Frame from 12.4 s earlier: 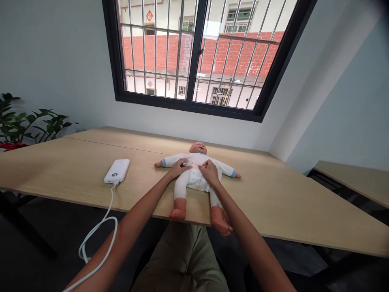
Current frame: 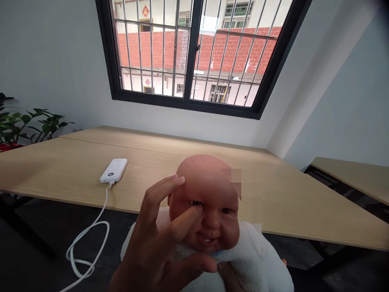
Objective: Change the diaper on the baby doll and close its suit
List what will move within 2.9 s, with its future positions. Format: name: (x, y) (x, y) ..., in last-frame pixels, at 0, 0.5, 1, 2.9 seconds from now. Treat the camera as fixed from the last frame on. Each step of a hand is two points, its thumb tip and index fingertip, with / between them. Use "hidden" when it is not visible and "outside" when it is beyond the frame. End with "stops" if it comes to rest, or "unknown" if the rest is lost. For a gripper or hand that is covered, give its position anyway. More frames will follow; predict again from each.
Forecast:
baby doll in white suit: hidden hidden (231, 241) (255, 240)
white diaper with orange print: hidden hidden (191, 269) (207, 255)
left hand: (213, 254)/(201, 214) (204, 264)/(198, 205) outside/(176, 280) outside

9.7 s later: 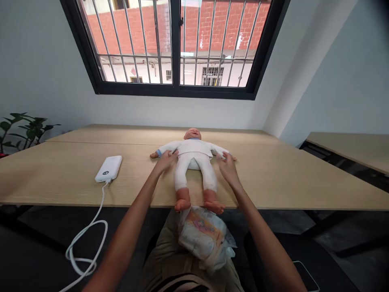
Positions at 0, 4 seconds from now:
left hand: (179, 153)/(177, 156) (186, 153)/(201, 155)

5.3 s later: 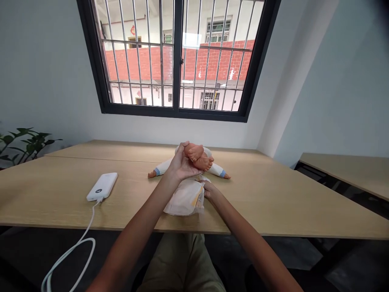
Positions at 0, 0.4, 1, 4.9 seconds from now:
baby doll in white suit: (190, 161) (190, 173) stops
white diaper with orange print: hidden (175, 204) (186, 207) (194, 181)
left hand: (191, 143)/(202, 146) (188, 193)/(201, 194) (180, 215)/(177, 215) (195, 176)/(198, 174)

